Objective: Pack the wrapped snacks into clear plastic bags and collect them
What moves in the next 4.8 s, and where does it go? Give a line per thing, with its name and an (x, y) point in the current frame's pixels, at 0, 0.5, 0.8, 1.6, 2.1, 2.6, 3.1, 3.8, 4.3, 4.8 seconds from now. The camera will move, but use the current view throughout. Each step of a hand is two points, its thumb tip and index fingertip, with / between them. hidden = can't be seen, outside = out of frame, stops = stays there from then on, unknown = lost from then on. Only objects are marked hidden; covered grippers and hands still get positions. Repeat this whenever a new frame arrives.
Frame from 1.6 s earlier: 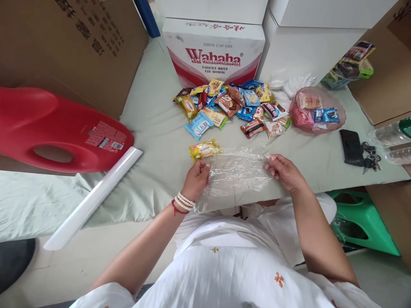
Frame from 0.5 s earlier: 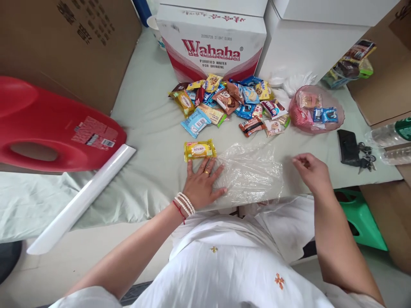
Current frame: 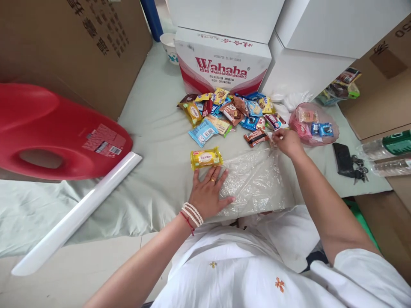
clear plastic bag: (253, 182) (250, 182) (250, 183) (247, 182) (247, 172) (246, 172) (245, 176) (253, 173) (246, 173) (325, 124)
light blue snack packet: (254, 108) (258, 121) (260, 132) (246, 176) (246, 176) (245, 174) (243, 175) (250, 173) (246, 173) (324, 123)
yellow snack packet: (206, 157) (206, 157) (206, 157) (206, 157) (206, 157) (203, 156) (187, 160) stops
left hand: (232, 195)/(228, 171) (226, 186)/(224, 168) (225, 186)/(223, 166) (215, 203)/(222, 200) (218, 169)/(214, 169) (224, 170)/(223, 151) (223, 175)/(221, 176) (245, 174)/(241, 156) (245, 171)/(244, 166) (217, 194)/(212, 189)

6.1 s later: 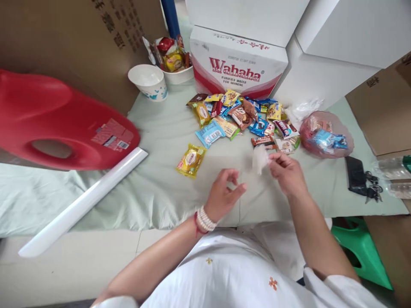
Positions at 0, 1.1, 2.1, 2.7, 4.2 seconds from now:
clear plastic bag: (260, 159) (237, 182) (243, 190) (230, 187) (235, 195)
left hand: (246, 184)/(240, 177) (234, 186)/(228, 189) (198, 184)/(197, 184) (267, 212)/(255, 206) (204, 189)/(201, 191)
right hand: (266, 160)/(268, 160) (241, 187)/(240, 186) (288, 193)/(287, 193) (273, 202)/(271, 206) (270, 204)/(267, 207)

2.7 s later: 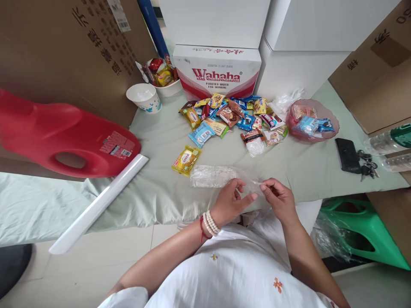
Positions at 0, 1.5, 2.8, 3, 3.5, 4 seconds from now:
clear plastic bag: (222, 177) (227, 184) (239, 183) (241, 195) (235, 190) (238, 187)
left hand: (255, 195)/(247, 192) (196, 180)/(196, 183) (213, 173)/(213, 181) (210, 170)/(209, 178) (224, 175)/(220, 176) (214, 169)/(215, 171)
right hand: (261, 185)/(261, 190) (259, 188)/(259, 193) (268, 180)/(268, 184) (264, 186)/(263, 182) (250, 173)/(252, 175) (262, 166)/(266, 169)

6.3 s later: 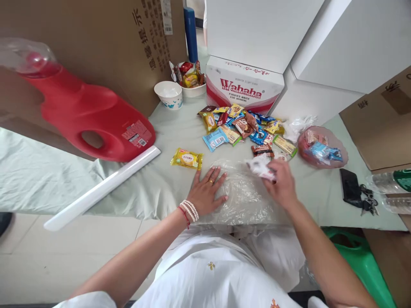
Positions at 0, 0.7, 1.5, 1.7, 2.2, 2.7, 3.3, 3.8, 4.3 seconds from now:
clear plastic bag: (241, 193) (242, 193) (242, 185) (241, 182) (236, 185) (232, 187) (242, 190) (252, 188) (247, 186)
white and maroon snack packet: (261, 167) (237, 186) (238, 188) (238, 188) (238, 188) (233, 187) (235, 189) (242, 187) (244, 185)
left hand: (226, 197)/(226, 175) (215, 191)/(218, 174) (212, 182)/(205, 191) (213, 173)/(210, 175) (215, 174)/(210, 148) (204, 177)/(210, 178) (209, 192)/(217, 190) (235, 185)/(235, 185) (236, 186)/(232, 167)
right hand: (263, 177)/(265, 167) (242, 196)/(236, 181) (270, 200)/(264, 203) (270, 183)/(267, 184) (241, 168)/(240, 162) (244, 200)/(228, 192) (246, 200)/(228, 192) (243, 203)/(228, 193) (261, 184)/(261, 181)

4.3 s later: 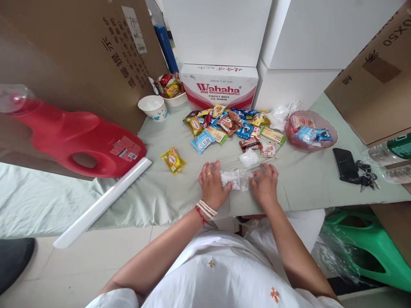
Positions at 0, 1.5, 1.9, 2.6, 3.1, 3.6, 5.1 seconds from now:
clear plastic bag: (236, 180) (318, 123) stops
white and maroon snack packet: (234, 180) (318, 123) stops
clear plastic bag: (249, 158) (249, 158) (246, 156) (229, 169) (228, 168) (226, 158) (231, 155)
left hand: (228, 182)/(221, 164) (190, 207)/(195, 202) (189, 205)/(193, 203) (231, 170)/(228, 175) (222, 164)/(221, 168) (229, 169)/(227, 175) (220, 163)/(218, 167)
right hand: (253, 176)/(253, 173) (322, 111)/(326, 113) (255, 160)/(252, 160) (248, 174)/(253, 179) (247, 168)/(253, 173) (230, 181)/(230, 182) (245, 153)/(250, 156)

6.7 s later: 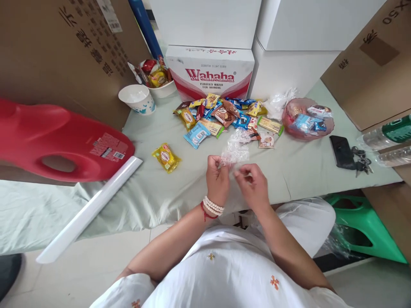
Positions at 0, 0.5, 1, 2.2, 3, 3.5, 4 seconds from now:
clear plastic bag: (236, 151) (226, 158) (232, 158) (237, 175) (233, 173) (238, 170) (236, 179)
left hand: (227, 159)/(223, 165) (212, 151)/(211, 162) (237, 172)/(232, 174) (226, 176)/(221, 182) (252, 211)/(247, 201) (244, 195)/(244, 201) (222, 182)/(220, 189)
right hand: (238, 171)/(241, 173) (254, 172)/(256, 177) (237, 165)/(244, 155) (252, 166)/(253, 170) (247, 182)/(251, 187) (250, 198)/(250, 200) (254, 200)/(258, 206)

